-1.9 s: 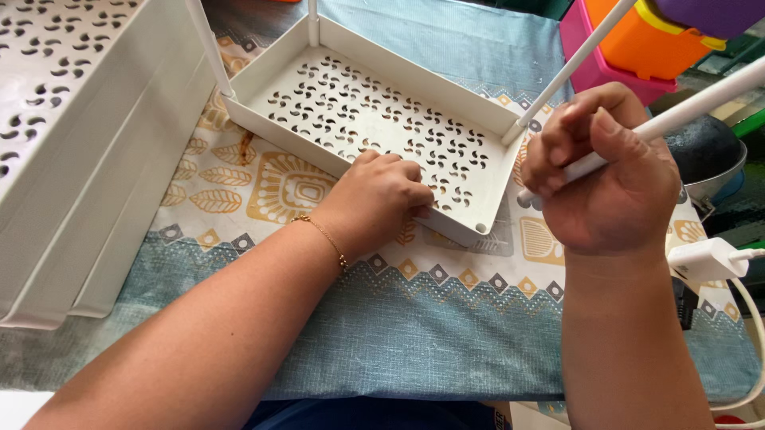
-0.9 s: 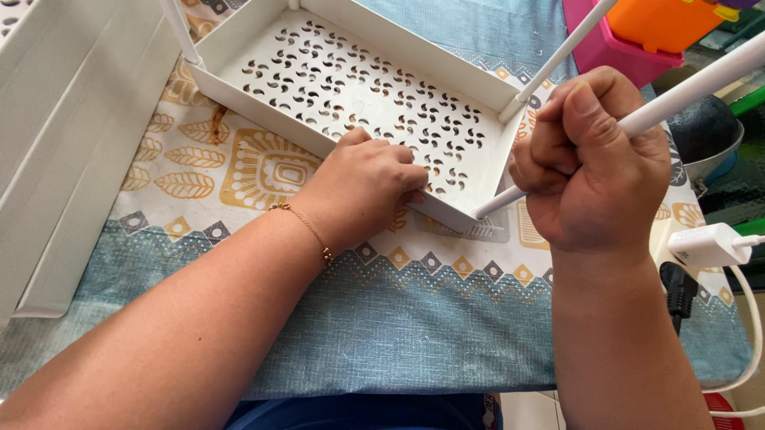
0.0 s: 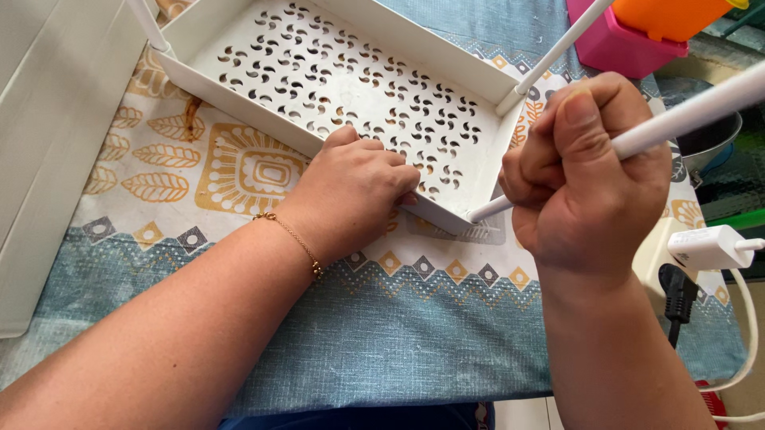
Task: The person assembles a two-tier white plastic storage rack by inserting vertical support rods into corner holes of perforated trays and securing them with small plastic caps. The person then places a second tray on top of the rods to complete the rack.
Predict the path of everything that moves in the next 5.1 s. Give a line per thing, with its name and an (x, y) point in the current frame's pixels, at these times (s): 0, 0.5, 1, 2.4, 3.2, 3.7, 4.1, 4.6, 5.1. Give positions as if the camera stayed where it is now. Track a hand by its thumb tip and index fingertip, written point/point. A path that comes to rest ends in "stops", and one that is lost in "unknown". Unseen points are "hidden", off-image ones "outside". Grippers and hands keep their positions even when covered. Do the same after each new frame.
white perforated tray with upright rods: (343, 96) (341, 97) (348, 92) (326, 89) (328, 87) (327, 86) (327, 88) (334, 89) (375, 79)
white support rod: (628, 143) (608, 141) (633, 112) (569, 105) (559, 118) (551, 114) (550, 113) (553, 103) (514, 77)
left hand: (393, 199)/(396, 202) (396, 201)/(398, 201) (394, 195)/(395, 198) (413, 187)/(404, 187) (402, 195)/(398, 189) (398, 197)/(402, 190) (406, 189)/(402, 188) (404, 191)/(398, 189) (437, 203)/(449, 146)
right hand: (586, 101)/(556, 136) (565, 102)/(539, 138) (555, 103)/(534, 134) (636, 108)/(543, 143) (589, 132)/(506, 158) (580, 122)/(494, 163) (575, 130)/(490, 173) (561, 126)/(492, 165) (493, 105)/(516, 110)

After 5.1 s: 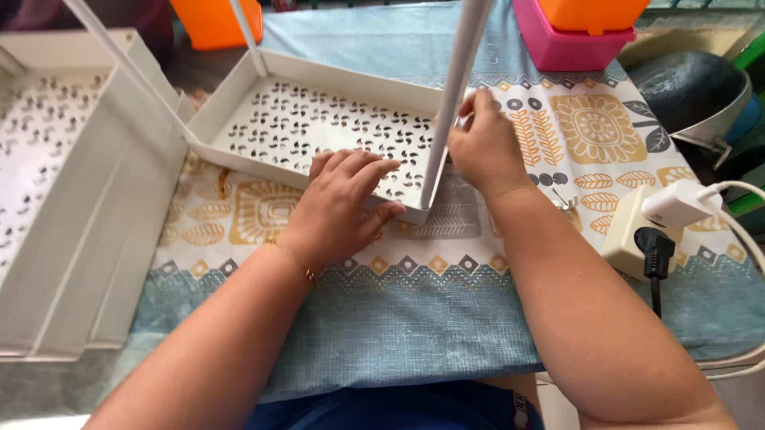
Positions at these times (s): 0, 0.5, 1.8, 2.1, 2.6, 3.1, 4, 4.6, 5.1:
white support rod: (452, 96) (416, 110) (411, 113) (417, 123) (426, 116) (429, 113) (433, 111) (436, 119) (439, 120)
left hand: (402, 207)/(397, 162) (468, 152)/(462, 174) (485, 154)/(462, 180) (459, 149)/(468, 162) (452, 131)/(456, 173) (499, 130)/(470, 171) (437, 133)/(450, 170) (453, 149)/(465, 177) (448, 145)/(463, 189)
right hand: (441, 121)/(465, 119) (446, 136)/(467, 128) (453, 144)/(472, 132) (458, 140)/(470, 132) (452, 142)/(469, 130) (433, 140)/(446, 148) (434, 139)/(467, 128) (441, 140)/(467, 128) (451, 125)/(463, 128)

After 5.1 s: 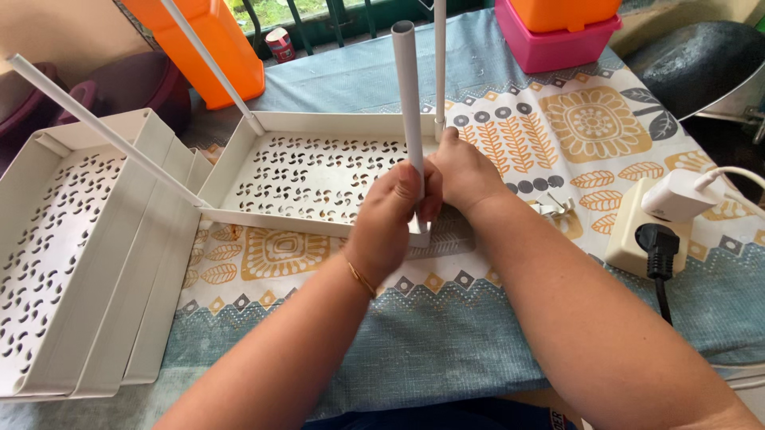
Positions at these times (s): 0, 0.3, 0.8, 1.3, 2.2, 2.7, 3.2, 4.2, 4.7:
white perforated tray with upright rods: (323, 173) (312, 175) (303, 177) (305, 173) (289, 246) (282, 246) (269, 254) stops
white support rod: (414, 141) (413, 150) (403, 153) (410, 148) (293, 241) stops
white perforated tray: (62, 239) (62, 239) (62, 239) (62, 239) (62, 239) (38, 243) outside outside outside
left hand: (404, 168)/(433, 202) (413, 175)/(437, 199) (399, 168)/(421, 203) (441, 165)/(440, 194) (41, 348)/outside outside outside outside (8, 118)/outside
right hand: (431, 142)/(447, 141) (420, 156)/(451, 145) (421, 163)/(448, 145) (415, 168)/(453, 140) (441, 151)/(452, 147) (440, 145)/(452, 145) (468, 108)/(477, 123) outside outside

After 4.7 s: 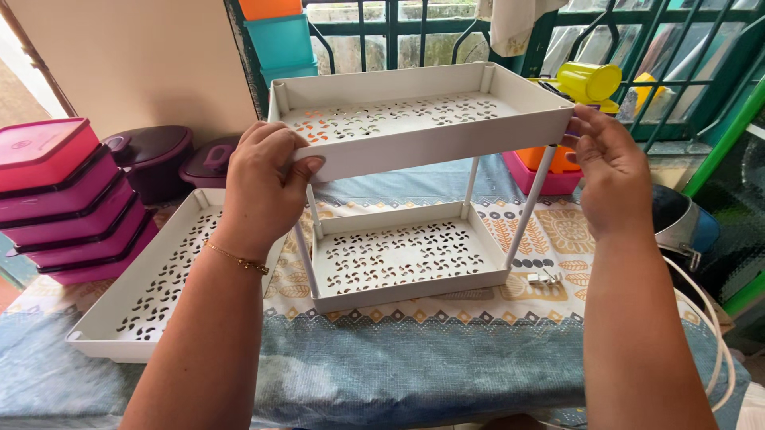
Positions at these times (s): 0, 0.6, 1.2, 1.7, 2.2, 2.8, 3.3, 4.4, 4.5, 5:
white perforated tray with upright rods: (404, 254) (404, 254) (404, 254) (383, 258) (351, 239) (262, 170) (280, 157) (288, 155) (293, 156) (298, 155)
white support rod: (531, 203) (531, 203) (531, 203) (531, 203) (497, 236) (421, 194) (432, 190) hidden hidden hidden
white perforated tray: (412, 117) (414, 155) (434, 236) (405, 145) (507, 31) (565, 22) (559, 29) (560, 43) (556, 42) (543, 42)
left hand: (318, 159)/(303, 155) (294, 173)/(284, 151) (299, 228)/(283, 194) (291, 227)/(301, 225) (301, 161)/(297, 165) (377, 149)/(356, 141) (414, 152)/(396, 146) (425, 157)/(408, 138) (428, 158)/(412, 137) (435, 150)/(416, 133)
right hand: (582, 135)/(574, 109) (530, 146)/(544, 117) (370, 248)/(365, 219) (418, 109)/(411, 103) outside (650, 26)/(634, 32) (623, 71)/(618, 72) (583, 104)/(594, 102) (582, 105)/(593, 102) (567, 109)/(579, 105)

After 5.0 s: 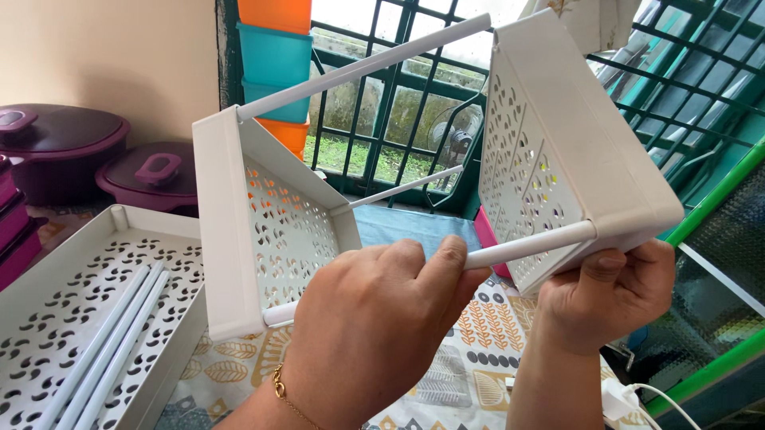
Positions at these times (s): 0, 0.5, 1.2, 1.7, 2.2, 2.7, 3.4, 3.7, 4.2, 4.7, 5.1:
white perforated tray with upright rods: (277, 223) (276, 225) (280, 225) (282, 231) (289, 232) (300, 212) (281, 223) (279, 219) (290, 217) (251, 260) (299, 260)
white support rod: hidden hidden hidden (460, 256) (410, 249) (405, 271) (396, 264) (396, 254) (421, 224) (396, 218) (408, 217)
white perforated tray: (562, 161) (560, 160) (553, 160) (549, 157) (533, 189) (523, 219) (494, 213) (495, 207) (512, 193) (466, 222) (501, 297)
left hand: (480, 281)/(455, 252) (480, 284)/(453, 263) (476, 290)/(445, 278) (477, 289)/(450, 278) (486, 325)/(458, 318) (478, 315)/(459, 315) (465, 313)/(455, 313) (465, 312)/(452, 313) (479, 320)/(451, 309) (373, 204)/(371, 168) (428, 266)/(445, 245)
right hand: (612, 254)/(606, 242) (613, 253)/(606, 247) (610, 264)/(601, 236) (600, 261)/(594, 222) (621, 244)/(569, 215) (556, 229)/(530, 191) (529, 244)/(513, 202) (519, 241)/(511, 203) (518, 259)/(514, 206) (500, 287)/(483, 247) (507, 241)/(500, 244)

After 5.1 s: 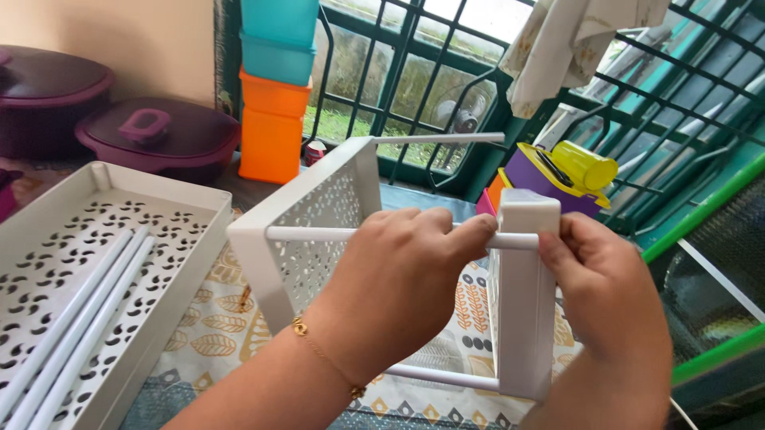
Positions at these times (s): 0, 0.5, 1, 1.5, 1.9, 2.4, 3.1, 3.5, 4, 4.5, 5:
white perforated tray with upright rods: (311, 233) (287, 238) (290, 243) (298, 240) (307, 197) (289, 218) (313, 236) (315, 213) (294, 189) (272, 194) (257, 225)
white support rod: (426, 197) (439, 199) (396, 187) (407, 194) (419, 133) (392, 154) (423, 199) (428, 161) (394, 122) (368, 125) (347, 151)
white perforated tray: (526, 293) (512, 253) (511, 204) (512, 198) (531, 162) (512, 172) (523, 202) (528, 172) (503, 146) (495, 152) (475, 163)
left hand: (461, 254)/(483, 233) (443, 242)/(456, 229) (465, 252)/(472, 232) (463, 247)/(469, 236) (471, 263)/(492, 237) (467, 259)/(482, 226) (469, 244)/(481, 215) (460, 234)/(473, 202) (458, 231)/(469, 209) (459, 246)/(473, 215) (444, 232)/(446, 210)
right hand: (541, 233)/(531, 235) (523, 242)/(524, 227) (552, 219)/(555, 207) (499, 241)/(529, 209) (517, 223)/(555, 206) (508, 219)/(544, 206) (511, 222)/(541, 204) (499, 216)/(532, 216) (495, 214)/(532, 214) (501, 212)/(542, 201) (500, 213)/(533, 201)

